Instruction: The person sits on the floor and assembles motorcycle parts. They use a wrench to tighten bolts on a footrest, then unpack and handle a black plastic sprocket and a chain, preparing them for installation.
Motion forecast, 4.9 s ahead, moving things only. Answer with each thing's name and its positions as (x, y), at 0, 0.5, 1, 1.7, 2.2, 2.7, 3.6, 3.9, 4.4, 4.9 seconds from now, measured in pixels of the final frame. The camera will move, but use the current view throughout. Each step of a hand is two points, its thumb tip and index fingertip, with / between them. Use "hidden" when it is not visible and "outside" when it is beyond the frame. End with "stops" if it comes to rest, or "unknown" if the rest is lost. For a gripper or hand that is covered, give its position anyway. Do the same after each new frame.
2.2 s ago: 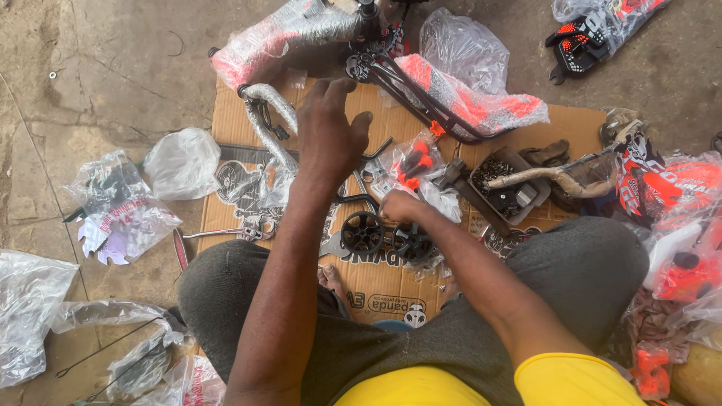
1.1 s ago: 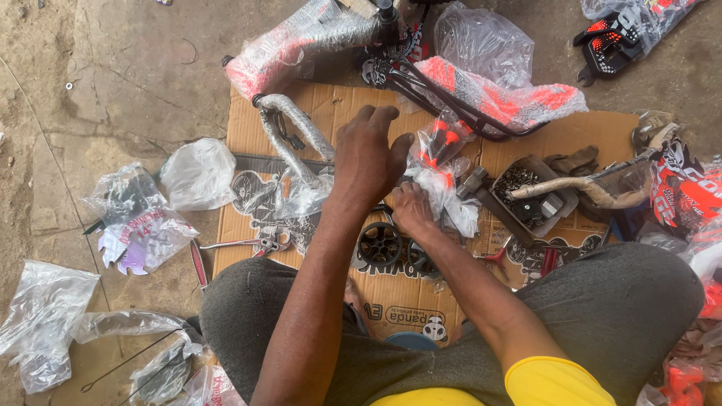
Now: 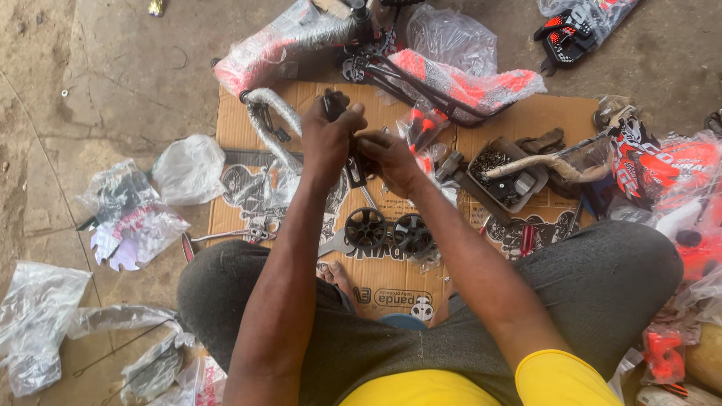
black plastic training wheel: (365, 229) (363, 228) (419, 101) (434, 100) (405, 95) (373, 73) (385, 79) (382, 85) (376, 82) (374, 79)
black slotted metal bracket with bolt: (349, 152) (371, 170) hidden hidden (378, 184) (368, 165) (371, 147) (369, 153) (365, 155) (362, 155)
left hand: (360, 106)/(351, 112) (385, 121)/(374, 125) (401, 122)/(391, 90) (409, 129)/(401, 103) (405, 129)/(409, 121) (379, 108)/(383, 106) (382, 98)/(391, 96) (389, 103)/(386, 89) (381, 103)/(379, 93) (377, 99)/(377, 88)
right hand: (357, 144)/(355, 151) (371, 208)/(380, 212) (424, 130)/(428, 98) (436, 127)/(450, 102) (444, 116)/(442, 92) (409, 153)/(404, 149) (376, 181)/(380, 171) (384, 186)/(383, 179) (385, 184)/(382, 178) (375, 176)/(377, 174)

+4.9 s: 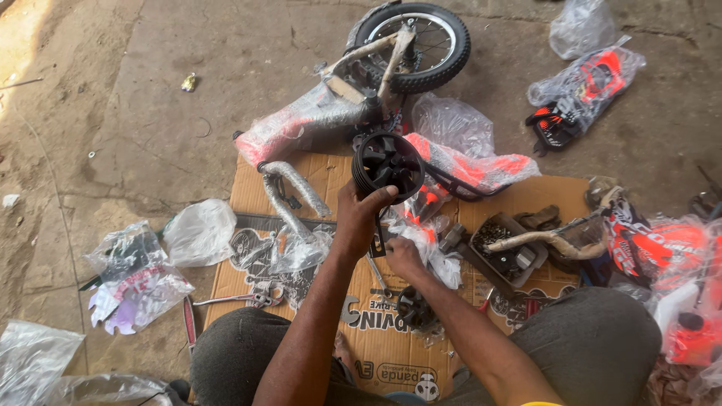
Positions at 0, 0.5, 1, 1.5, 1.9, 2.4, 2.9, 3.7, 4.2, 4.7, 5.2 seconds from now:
black plastic training wheel: (388, 168) (390, 181) (424, 198) (448, 193) (440, 177) (406, 208) (421, 212) (428, 217) (427, 217) (429, 214) (427, 220)
black slotted metal bracket with bolt: (377, 239) (372, 249) hidden hidden hidden (388, 284) (388, 283) (382, 292) (384, 289) (386, 285) (377, 295)
small silver nut: hidden hidden hidden hidden (462, 182) (415, 213) (433, 219) (438, 213) (433, 215) (435, 209) hidden
left hand: (392, 189)/(391, 176) (378, 198)/(384, 175) (407, 209)/(417, 195) (428, 206)/(436, 188) (427, 186)/(431, 181) (391, 219)/(397, 205) (402, 225)/(411, 214) (415, 226)/(418, 216) (416, 230)/(418, 214) (415, 223)/(420, 214) (415, 220)/(417, 220)
right hand: (382, 246)/(384, 245) (381, 241)/(387, 240) (462, 201)/(461, 194) (465, 200)/(467, 189) (465, 200)/(468, 186) (446, 192)/(442, 172) (444, 235)/(446, 227) (441, 214)/(441, 202) (438, 215)/(438, 205) (445, 210)/(447, 201) (439, 219)/(441, 211)

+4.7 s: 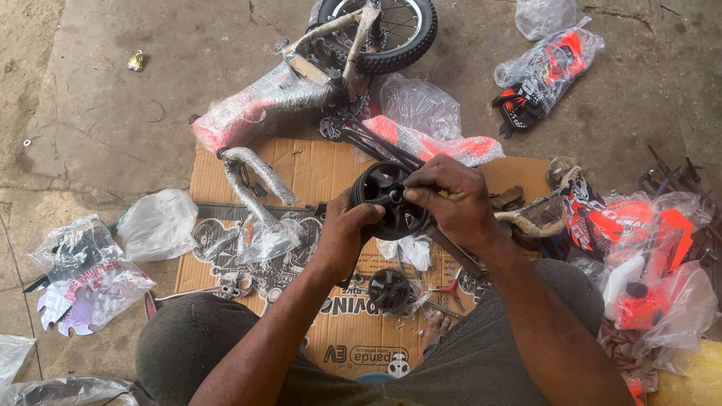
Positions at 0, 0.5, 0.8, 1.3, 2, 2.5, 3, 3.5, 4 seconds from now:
black plastic training wheel: (390, 201) (389, 206) (390, 208) (383, 204) (388, 200) (380, 197) (374, 203) (376, 197) (358, 193)
black slotted metal bracket with bolt: (349, 274) (340, 284) (339, 286) hidden hidden (349, 249) (357, 252) (338, 259) hidden
small silver nut: (396, 195) hidden hidden hidden (392, 199) (381, 196) (375, 204) (376, 190) (357, 188)
left hand: (376, 210)/(383, 200) (377, 206)/(380, 206) (378, 207)/(382, 207) (379, 206)/(384, 205) (382, 210)/(370, 186) (368, 209)/(353, 169) (368, 207)/(356, 171) (363, 186)/(343, 170) (341, 185)/(342, 188)
right hand: (406, 196)/(407, 187) (400, 205)/(401, 197) (400, 204)/(400, 196) (400, 207)/(396, 202) (401, 197)/(401, 168) (405, 185)/(401, 165) (399, 195)/(399, 174) (400, 184)/(397, 170) (400, 179)/(395, 180)

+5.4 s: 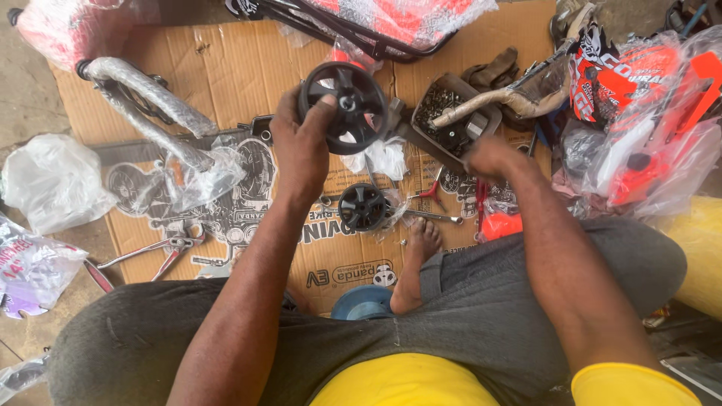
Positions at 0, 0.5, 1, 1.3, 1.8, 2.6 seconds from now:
black plastic training wheel: (343, 108) (344, 120) (316, 147) (314, 146) (308, 146) (312, 153)
red-handled wrench: (482, 203) (480, 203) (556, 120) (486, 144) (400, 160) (362, 149)
left hand: (325, 101)/(321, 86) (329, 114)/(322, 96) (316, 140)/(302, 121) (313, 142)/(304, 123) (313, 151)/(278, 129) (317, 154)/(290, 132)
right hand: (473, 159)/(475, 165) (469, 177)/(478, 168) (583, 151)/(572, 123) (501, 182)/(481, 163) (386, 157)/(380, 159) (369, 155)/(370, 152)

